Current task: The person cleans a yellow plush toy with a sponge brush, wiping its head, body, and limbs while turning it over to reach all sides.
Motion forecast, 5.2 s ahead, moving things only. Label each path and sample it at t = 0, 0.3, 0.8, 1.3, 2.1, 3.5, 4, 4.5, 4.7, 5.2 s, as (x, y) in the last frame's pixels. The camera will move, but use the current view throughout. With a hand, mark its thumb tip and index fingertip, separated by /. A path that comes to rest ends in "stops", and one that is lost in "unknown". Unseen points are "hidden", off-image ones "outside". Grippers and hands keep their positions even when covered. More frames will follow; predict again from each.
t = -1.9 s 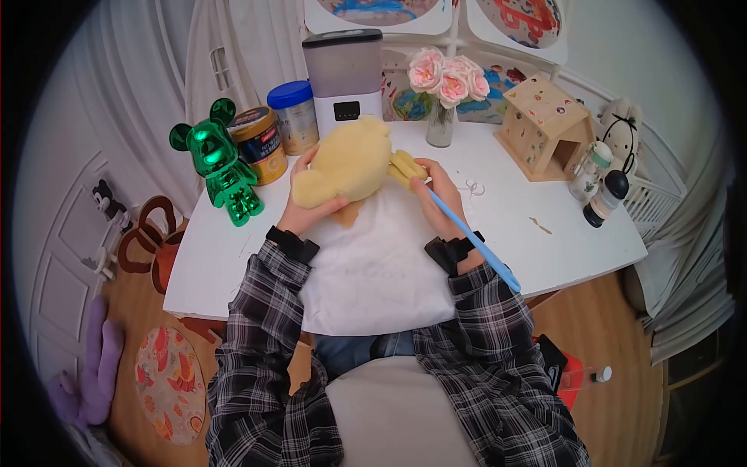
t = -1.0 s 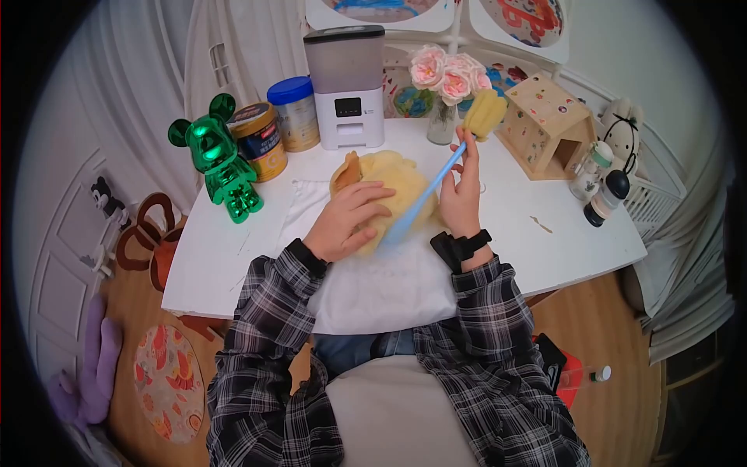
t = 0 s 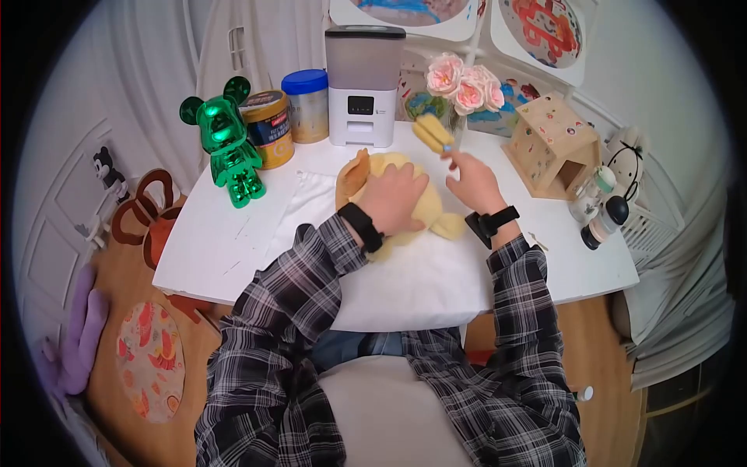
yellow plush duck toy: (409, 203) (405, 203) (416, 207) (414, 206) (416, 206) stops
yellow sponge brush with blue handle: (454, 159) (452, 183) (464, 146) (487, 175) (488, 181) (473, 174) (474, 183) (468, 186) (484, 188) (489, 172)
left hand: (415, 222)/(419, 181) (408, 212)/(419, 176) (425, 225)/(441, 191) (415, 221)/(401, 168) (410, 223)/(403, 179) stops
right hand: (453, 179)/(446, 159) (454, 204)/(444, 189) (460, 158)/(453, 149) (479, 168)/(478, 171) (483, 168)/(480, 185) (464, 161)/(469, 172) (466, 167)/(473, 183) (460, 167)/(467, 184) (476, 166)/(482, 183) (479, 168)/(474, 165)

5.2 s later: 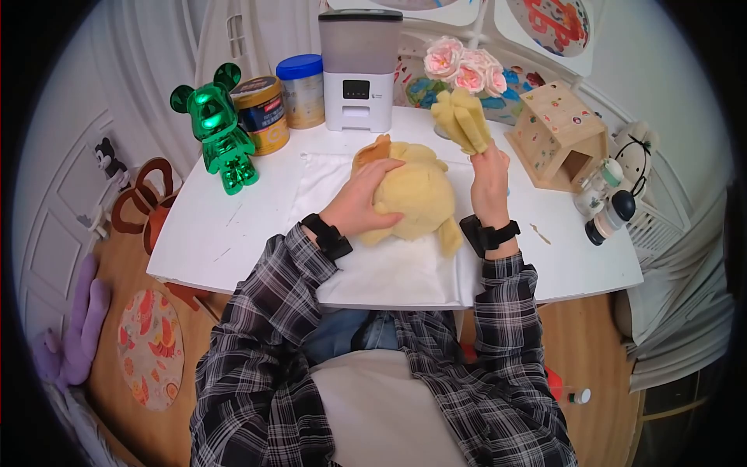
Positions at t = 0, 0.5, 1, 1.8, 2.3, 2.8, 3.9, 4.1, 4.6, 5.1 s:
yellow sponge brush with blue handle: (487, 158) (451, 160) (479, 173) (494, 159) (478, 158) (478, 162) (484, 161) (468, 166) (460, 173) (479, 167)
left hand: (398, 215)/(401, 164) (389, 214)/(402, 166) (390, 214)/(403, 164) (405, 227)/(437, 204) (400, 194)/(386, 153) (412, 211)/(390, 152) (411, 220)/(424, 185) (400, 216)/(410, 187) (410, 231)/(416, 171) (414, 232)/(433, 212)
right hand: (475, 153)/(470, 150) (445, 161)/(434, 149) (466, 171)/(463, 176) (484, 159)/(478, 150) (474, 161)/(463, 151) (463, 161)/(461, 163) (474, 161)/(467, 159) (464, 168)/(455, 166) (445, 175)/(448, 176) (470, 163)/(464, 157)

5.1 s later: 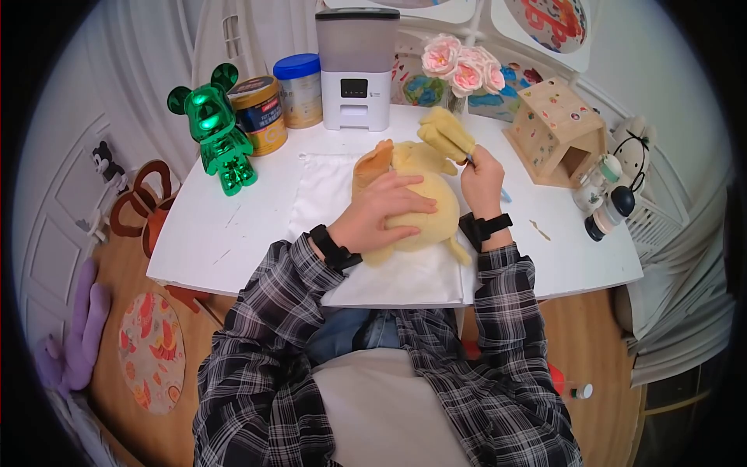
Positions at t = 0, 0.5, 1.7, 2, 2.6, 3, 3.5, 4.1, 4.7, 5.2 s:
yellow plush duck toy: (416, 202) (416, 204) (398, 193) (398, 197) (396, 194) (396, 197) (396, 198) (402, 197) stops
yellow sponge brush with blue handle: (479, 165) (463, 172) (456, 178) (482, 167) (454, 179) (476, 170) (462, 174) (470, 166) (470, 178) (463, 176)
left hand: (415, 231)/(433, 211) (413, 229)/(427, 214) (393, 211)/(398, 165) (390, 210)/(392, 161) (385, 208)/(389, 160) (387, 214)/(391, 160) (386, 217)/(392, 159) (388, 227)/(395, 162) (393, 219)/(396, 159) (390, 220)/(398, 162)
right hand: (470, 161)/(464, 155) (452, 170)/(450, 170) (429, 186)/(440, 185) (464, 167)/(460, 164) (433, 185)/(437, 186) (458, 169)/(459, 170) (448, 175)/(448, 178) (461, 166)/(456, 161) (453, 176)/(453, 179) (446, 180)/(446, 180)

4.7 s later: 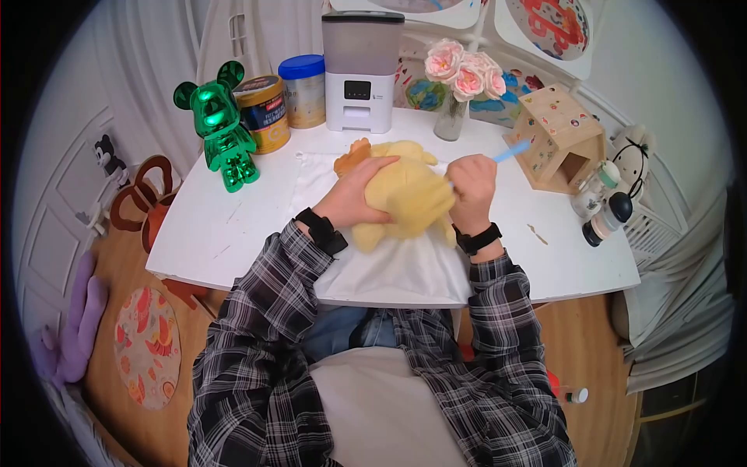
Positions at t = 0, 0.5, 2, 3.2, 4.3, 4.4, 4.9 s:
yellow sponge brush with blue handle: (468, 179) (462, 177) (453, 177) (452, 176) (412, 153) (412, 155) (389, 137)
left hand: (392, 218)/(397, 159) (389, 219)/(398, 162) (412, 233)/(418, 166) (409, 221)/(409, 178) (348, 148)/(360, 143) (347, 148)/(358, 143) (308, 131)/(322, 126)
right hand: (451, 177)/(452, 179) (445, 181)/(445, 181) (440, 179)/(437, 177) (438, 180)/(435, 179) (457, 160)/(455, 149) (451, 163)/(450, 151) (465, 154)/(453, 141)

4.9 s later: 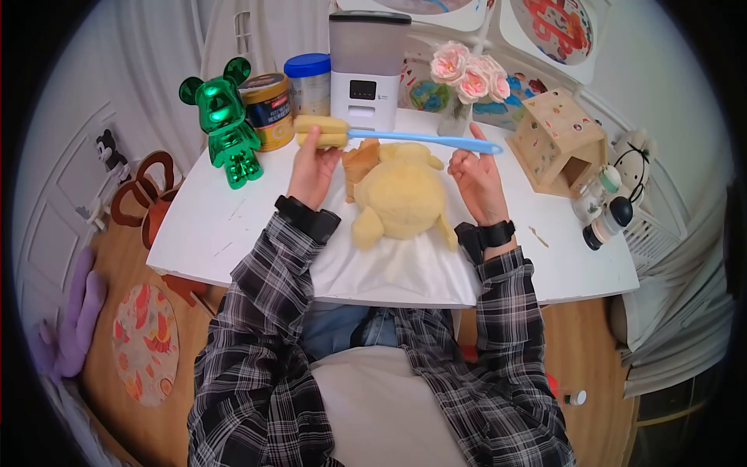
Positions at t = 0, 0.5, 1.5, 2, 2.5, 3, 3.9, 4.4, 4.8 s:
yellow plush duck toy: (403, 195) (401, 195) (403, 196) (403, 200) (406, 204) (406, 210) (401, 204) stops
yellow sponge brush with blue handle: (394, 135) (469, 144) (455, 153) (445, 162) (456, 165) (457, 166) (498, 165) (498, 163) (509, 170)
left hand: (313, 128)/(327, 124) (364, 156)/(349, 139) (364, 155)/(367, 152) (347, 149)/(364, 150) (354, 150)/(376, 149) (356, 150)/(379, 150) (344, 144)/(369, 145) (337, 146)/(361, 148) (337, 145)/(361, 147)
right hand: (470, 153)/(458, 140) (491, 147)/(469, 142) (474, 151)/(453, 151) (466, 153)/(447, 158) (477, 152)/(460, 160) (483, 149)/(467, 161) (516, 151)/(498, 158) (529, 155)/(511, 159) (544, 162)/(524, 161)

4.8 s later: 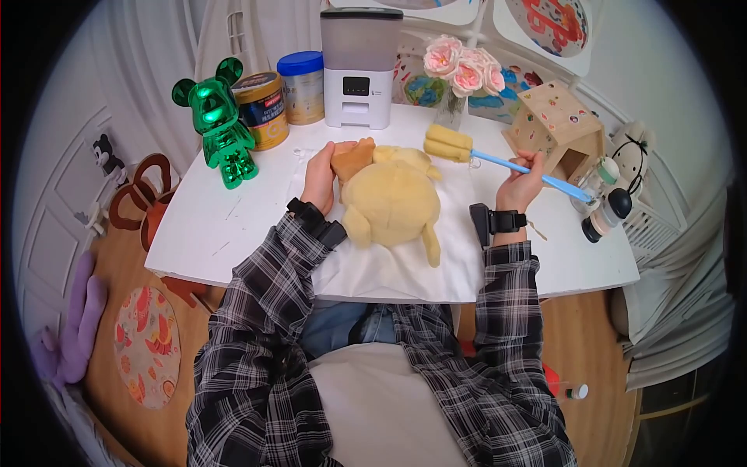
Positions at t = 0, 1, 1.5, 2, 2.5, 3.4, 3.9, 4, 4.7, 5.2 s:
yellow sponge brush with blue handle: (505, 163) (486, 167) (467, 171) (460, 170) (474, 172) (494, 173) (487, 168) (491, 169) stops
left hand: (331, 143)/(355, 144) (370, 169)/(365, 150) stops
right hand: (540, 155)/(520, 154) (460, 147)/(452, 145) (455, 149)/(438, 152) (441, 154)/(429, 155) (455, 150)/(445, 149) (477, 155)/(464, 154) (470, 157)/(460, 157) (473, 156)/(462, 155) (473, 154)/(463, 156) (476, 154)/(467, 152)

